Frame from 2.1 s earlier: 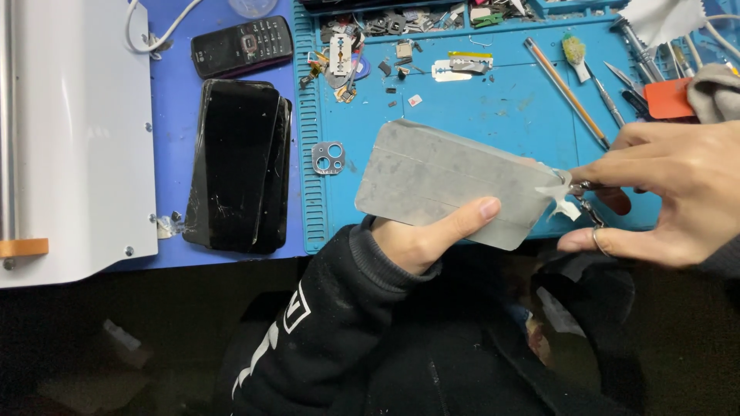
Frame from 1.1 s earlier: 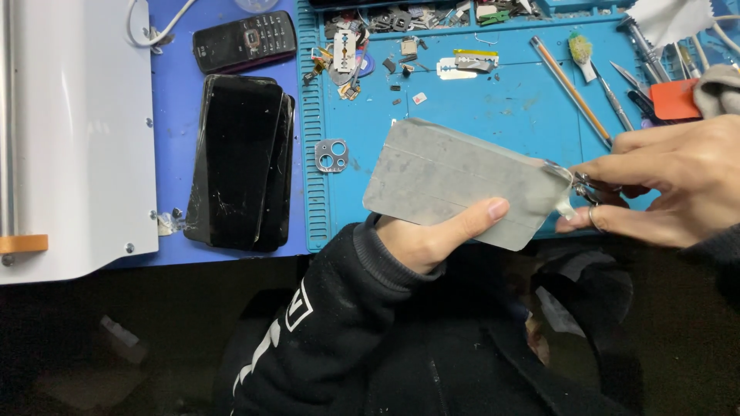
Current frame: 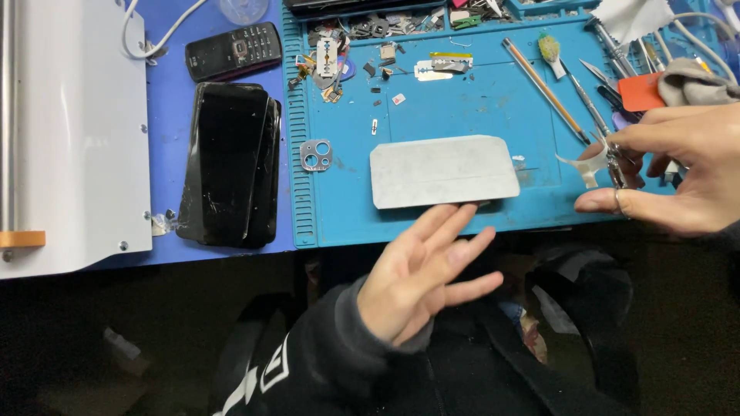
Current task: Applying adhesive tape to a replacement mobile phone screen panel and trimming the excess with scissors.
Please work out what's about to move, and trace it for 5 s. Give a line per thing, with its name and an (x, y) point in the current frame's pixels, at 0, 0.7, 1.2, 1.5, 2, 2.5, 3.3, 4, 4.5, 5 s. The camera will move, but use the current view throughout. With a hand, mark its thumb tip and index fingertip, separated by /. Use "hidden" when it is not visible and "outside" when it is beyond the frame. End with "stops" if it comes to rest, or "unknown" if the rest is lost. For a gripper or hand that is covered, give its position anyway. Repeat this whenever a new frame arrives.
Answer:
small silver folding scissors: (613, 169) (515, 202) (557, 158) (559, 145) stops
white tape offcut: (585, 169) (474, 211) (447, 240) (474, 277) (445, 265) hidden hidden hidden hidden hidden
left hand: (453, 252)/(456, 201) (484, 226)/(485, 218) (439, 239)/(455, 205) (457, 278)/(458, 270) (435, 274)/(439, 265) (425, 267)/(426, 256) (423, 265)/(427, 252) (456, 302)/(483, 292) (458, 312)/(481, 300) (455, 316)/(477, 304)
right hand: (581, 205)/(589, 156) (530, 235)/(564, 185) (579, 184)/(584, 115) (510, 279)/(510, 230) (457, 258)/(451, 253) (444, 251)/(438, 240) (497, 246)/(493, 230) (625, 297)/(627, 295) (602, 303)/(625, 306) (606, 303)/(621, 301)

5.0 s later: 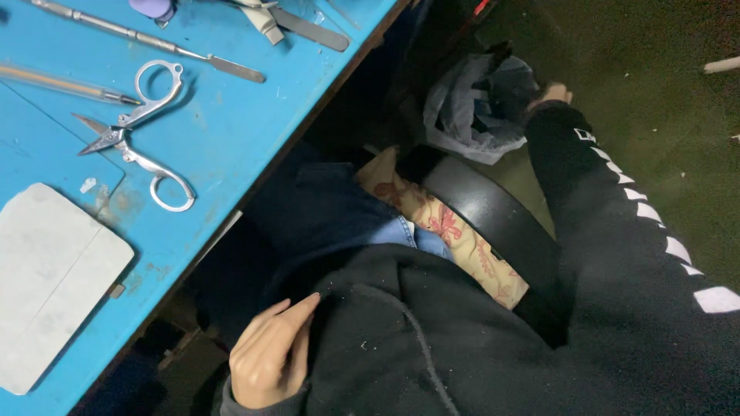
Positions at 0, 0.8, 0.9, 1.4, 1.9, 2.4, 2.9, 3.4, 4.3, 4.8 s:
phone screen panel covered with grey-white tape: (44, 283) (44, 283) (44, 283) (44, 283) (44, 283) (44, 283) (11, 276) (13, 308) outside (6, 313)
silver metal scalpel: outside outside outside outside outside outside outside outside outside (164, 16)
left hand: (305, 319)/(311, 295) (19, 402)/outside (10, 359)/outside (71, 328)/outside (69, 342)/outside (41, 325)/outside (57, 327)/outside (38, 358)/outside outside outside
right hand: (530, 106)/(542, 93) (541, 144)/(539, 125) (552, 143)/(549, 125) (474, 110)/(470, 98) (473, 54)/(466, 52) (455, 134)/(443, 137) (108, 251)/outside (59, 291)/(15, 252) outside outside

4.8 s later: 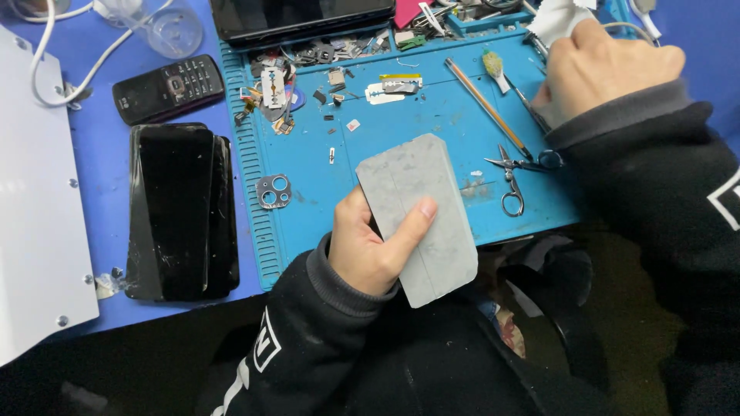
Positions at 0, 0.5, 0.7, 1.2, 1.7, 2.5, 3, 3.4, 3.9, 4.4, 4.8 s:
phone screen panel covered with grey-white tape: (417, 220) (426, 225) (427, 251) (429, 262) (433, 267) (428, 272) (427, 274) stops
silver metal scalpel: (534, 113) (519, 149) (510, 167) (494, 180) (487, 194) (482, 198) (484, 205) (485, 208) (488, 204) (485, 211) (507, 202)
left hand: (429, 209)/(426, 181) (422, 205)/(427, 181) (424, 207)/(429, 169) (427, 218)/(443, 191) (435, 207)/(450, 192) (423, 202)/(434, 207) (426, 205)/(432, 214) (427, 207)/(431, 214) (426, 205)/(430, 212) (430, 209)/(432, 218) (431, 211)/(433, 219)

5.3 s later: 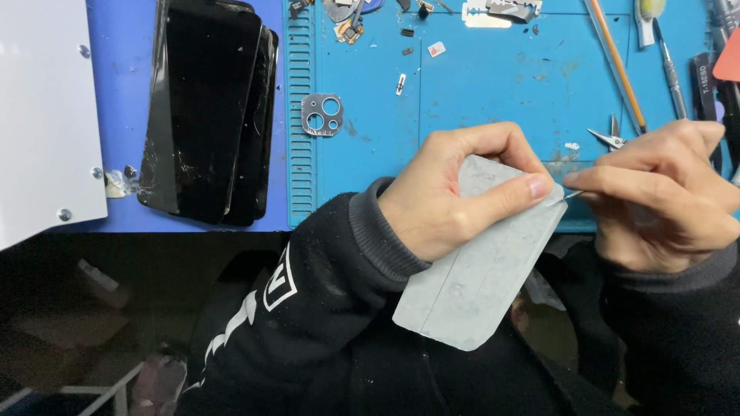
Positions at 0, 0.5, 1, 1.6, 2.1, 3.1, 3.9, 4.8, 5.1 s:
phone screen panel covered with grey-white tape: (480, 253) (483, 253) (482, 251) (486, 246) (487, 238) (525, 201) (524, 199) (524, 196) (520, 193)
silver metal scalpel: (575, 194) (596, 181) (575, 192) (591, 169) (605, 148) (636, 145) (612, 180) (595, 197) (576, 212)
thin curled white tape strip: hidden (564, 204) (566, 206) (566, 209) (552, 213) (622, 166) (604, 207) (575, 229) (562, 253)
left hand: (543, 189)/(537, 190) (536, 180)/(522, 191) (540, 179)/(531, 184) (531, 159)/(526, 173) (536, 168)/(525, 145) (540, 179)/(558, 146) (542, 182)/(556, 153) (542, 173)/(556, 148) (538, 174)/(553, 152)
right hand: (578, 184)/(576, 179) (617, 179)/(598, 176) (580, 175)/(581, 172) (588, 197)/(571, 187) (551, 177)/(552, 163) (654, 138)/(675, 133) (635, 170)/(636, 165) (613, 181)/(621, 179) (618, 187)/(602, 188)

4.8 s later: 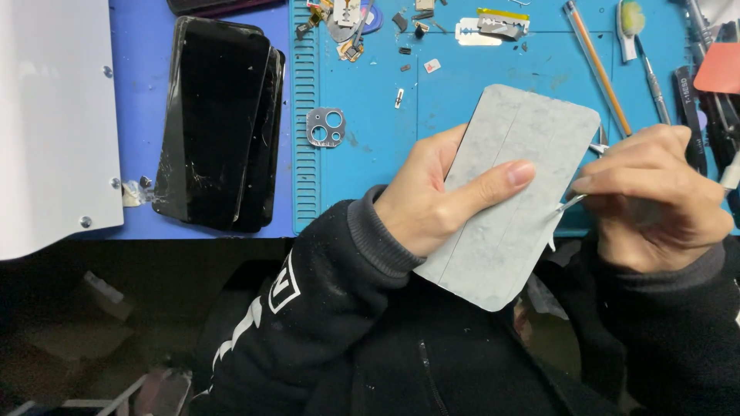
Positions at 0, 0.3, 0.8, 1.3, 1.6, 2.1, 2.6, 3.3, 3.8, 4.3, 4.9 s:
phone screen panel covered with grey-white tape: (508, 198) (504, 195) (500, 190) (492, 179) (494, 178) (493, 174) (492, 174) (488, 172) (496, 172) (481, 153) (488, 155)
silver metal scalpel: (575, 200) (558, 214) (566, 211) (566, 212) (566, 212) (530, 229) (551, 224) (547, 222) (545, 221) (542, 222) (538, 223)
thin curled white tape strip: (555, 226) (545, 249) (545, 223) (540, 227) (536, 223) (523, 265) (523, 265) (539, 263) (528, 254) (524, 245) (522, 249)
left hand: (521, 175)/(534, 154) (518, 175)/(533, 158) (510, 164)/(525, 143) (498, 149)/(514, 143) (501, 150)/(516, 137) (501, 151)/(517, 138) (499, 149)/(515, 135) (496, 141)/(514, 137) (503, 144)/(517, 134) (491, 129)/(508, 125) (491, 127)/(505, 120)
right hand: (591, 185)/(597, 182) (595, 190)/(580, 191) (597, 189)/(586, 189) (580, 199)/(555, 193) (584, 180)/(584, 186) (564, 206)/(544, 210) (563, 191)/(567, 197) (581, 206)/(545, 200) (558, 195)/(556, 201) (554, 230)/(536, 210) (552, 199)/(549, 202)

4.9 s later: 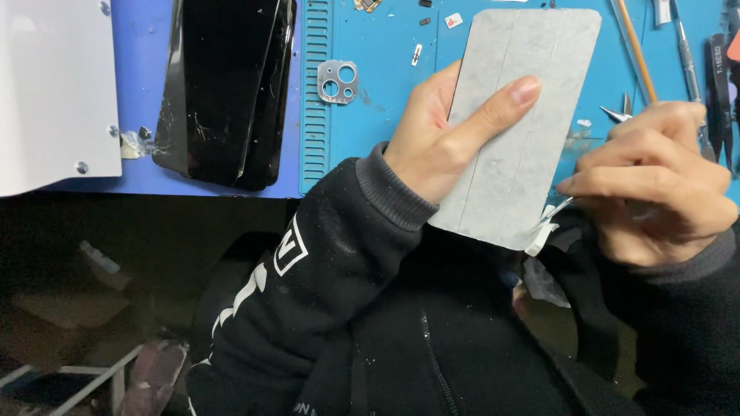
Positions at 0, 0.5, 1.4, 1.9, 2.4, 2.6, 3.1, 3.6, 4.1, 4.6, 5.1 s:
phone screen panel covered with grey-white tape: (516, 128) (487, 112) (506, 60) hidden hidden hidden (536, 57) (542, 100) outside (557, 141) (523, 126)
silver metal scalpel: (561, 207) (559, 195) (707, 102) (707, 102) (707, 102) (707, 102) (707, 102) (707, 102) (707, 102) (707, 102) hidden
thin curled white tape strip: (540, 235) (457, 266) hidden hidden hidden hidden hidden hidden hidden hidden hidden
left hand: (523, 97)/(535, 91) (488, 68)/(512, 72) (472, 100)/(461, 26) (202, 209)/(198, 183) (301, 197)/(304, 187) (331, 194)/(335, 182) (546, 354)/(579, 330) (502, 95)/(559, 52) (666, 288)/outside (519, 212)/(494, 31) (519, 179)/(531, 56)
right hand: (578, 182)/(577, 183) (602, 210)/(580, 178) (581, 243)/(567, 222) (512, 184)/(512, 167) (496, 182)/(496, 166) (499, 178)/(500, 162) (532, 252)/(518, 237) (607, 314)/(594, 287) (704, 259)/(719, 205) (638, 144)/(651, 78) (571, 119)/(586, 79)

